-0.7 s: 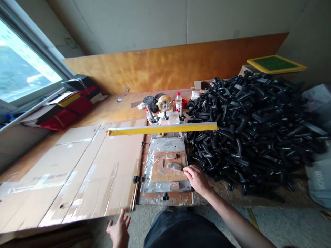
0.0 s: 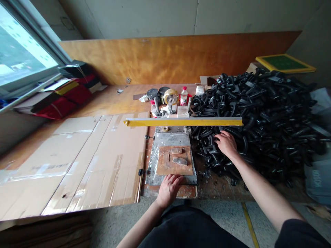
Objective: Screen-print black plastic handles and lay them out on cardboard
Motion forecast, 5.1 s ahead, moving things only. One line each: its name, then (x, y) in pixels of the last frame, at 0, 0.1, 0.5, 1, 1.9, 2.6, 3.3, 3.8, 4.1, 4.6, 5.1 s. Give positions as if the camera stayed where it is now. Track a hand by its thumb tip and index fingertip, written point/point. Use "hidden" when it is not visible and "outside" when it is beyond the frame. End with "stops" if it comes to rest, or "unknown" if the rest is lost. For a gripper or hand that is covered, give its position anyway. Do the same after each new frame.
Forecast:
yellow-edged screen-printing frame: (181, 123) (181, 123) (181, 123) (181, 123) (181, 123) (181, 123) (177, 157) stops
ink-stained squeegee: (183, 112) (183, 112) (183, 112) (183, 112) (183, 112) (183, 112) (183, 112) (181, 138) (176, 144) (169, 149) (168, 162)
left hand: (180, 186)/(183, 178) (182, 185)/(185, 178) (184, 176)/(187, 171) (168, 158)/(174, 157) (153, 170)/(155, 173) (145, 147)/(148, 144) (153, 165)/(153, 158) stops
right hand: (217, 140)/(214, 138) (218, 137)/(216, 134) (201, 147)/(199, 140) (180, 163)/(177, 159) (174, 157)/(171, 156) (177, 169)/(172, 169) (186, 130)/(186, 122) (180, 141)/(181, 139) (176, 145)/(177, 144) (171, 151)/(171, 149) (176, 163)/(174, 163)

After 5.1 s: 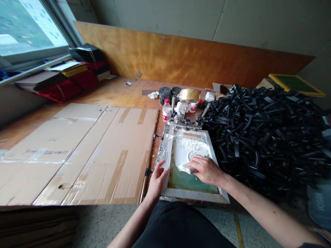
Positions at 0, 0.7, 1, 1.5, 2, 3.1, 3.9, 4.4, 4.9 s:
yellow-edged screen-printing frame: (192, 164) (193, 164) (192, 164) (199, 159) (194, 164) (189, 162) (225, 130) stops
ink-stained squeegee: (187, 167) (189, 152) (183, 162) (201, 133) (192, 149) (185, 168) (192, 116) stops
black plastic handle: hidden hidden hidden hidden hidden hidden (188, 159) (147, 160) (144, 162)
left hand: (168, 167)/(165, 161) (168, 168)/(165, 162) (168, 168)/(165, 161) (168, 157)/(170, 155) (169, 166)/(168, 160) (167, 168)/(165, 162) (169, 137)/(171, 133) (151, 159)/(151, 168) (152, 147)/(150, 149)
right hand: (192, 169)/(190, 169) (187, 154)/(190, 154) (189, 164)/(186, 164) (201, 137)/(205, 135) (193, 150)/(194, 148) (188, 167)/(185, 167) (191, 160)/(194, 159) (221, 149)/(224, 147) (208, 157)/(199, 151)

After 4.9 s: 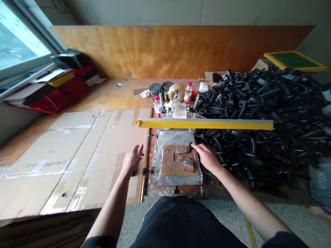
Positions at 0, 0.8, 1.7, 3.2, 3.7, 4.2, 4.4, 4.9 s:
yellow-edged screen-printing frame: (202, 124) (187, 158) (184, 157) (204, 123) (204, 123) (190, 154) (185, 157) (184, 156)
ink-stained squeegee: (180, 111) (180, 111) (178, 155) (182, 111) (182, 111) (182, 111) (182, 111) (181, 164)
black plastic handle: (192, 147) hidden hidden hidden (124, 171) stops
black plastic handle: hidden hidden hidden (213, 136) (179, 156) hidden hidden hidden
left hand: (144, 147)/(143, 149) (158, 160)/(161, 155) (163, 165)/(161, 158) unknown
right hand: (202, 151)/(192, 145) (211, 142)/(209, 140) (185, 159)/(181, 160) (215, 141)/(213, 135) (184, 157)/(179, 155) unknown

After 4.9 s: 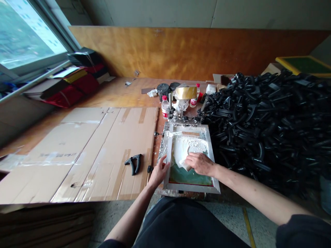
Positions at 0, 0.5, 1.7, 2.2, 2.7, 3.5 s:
yellow-edged screen-printing frame: (190, 157) (190, 159) (217, 125) (217, 125) (217, 125) (191, 158)
ink-stained squeegee: (187, 165) (185, 143) (190, 110) (190, 110) (190, 110) (188, 134)
black plastic handle: hidden hidden (186, 156) (160, 163) (127, 172) (127, 172)
left hand: (169, 163)/(167, 157) (169, 162)/(167, 155) (186, 161)/(191, 163) unknown
right hand: (189, 162)/(188, 165) (185, 149)/(182, 143) (188, 160)/(185, 159) (225, 145)/(219, 141) (189, 156)/(185, 156) (193, 137)/(193, 130)

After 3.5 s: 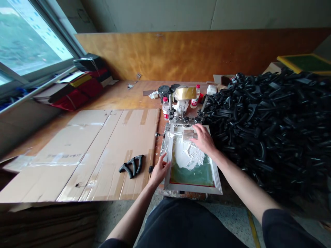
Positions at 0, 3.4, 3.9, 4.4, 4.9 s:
yellow-edged screen-printing frame: (191, 158) (197, 155) (191, 157) (191, 159) (202, 144)
ink-stained squeegee: (189, 134) (188, 126) (185, 150) (186, 163) (188, 111)
left hand: (171, 162)/(167, 154) (164, 149)/(169, 147) (170, 163)/(168, 156) (170, 163)/(169, 156) (157, 134)/(167, 135)
right hand: (194, 137)/(194, 130) (211, 150)/(215, 152) (189, 153)/(187, 154) (191, 162)/(186, 163) (218, 123)/(216, 124)

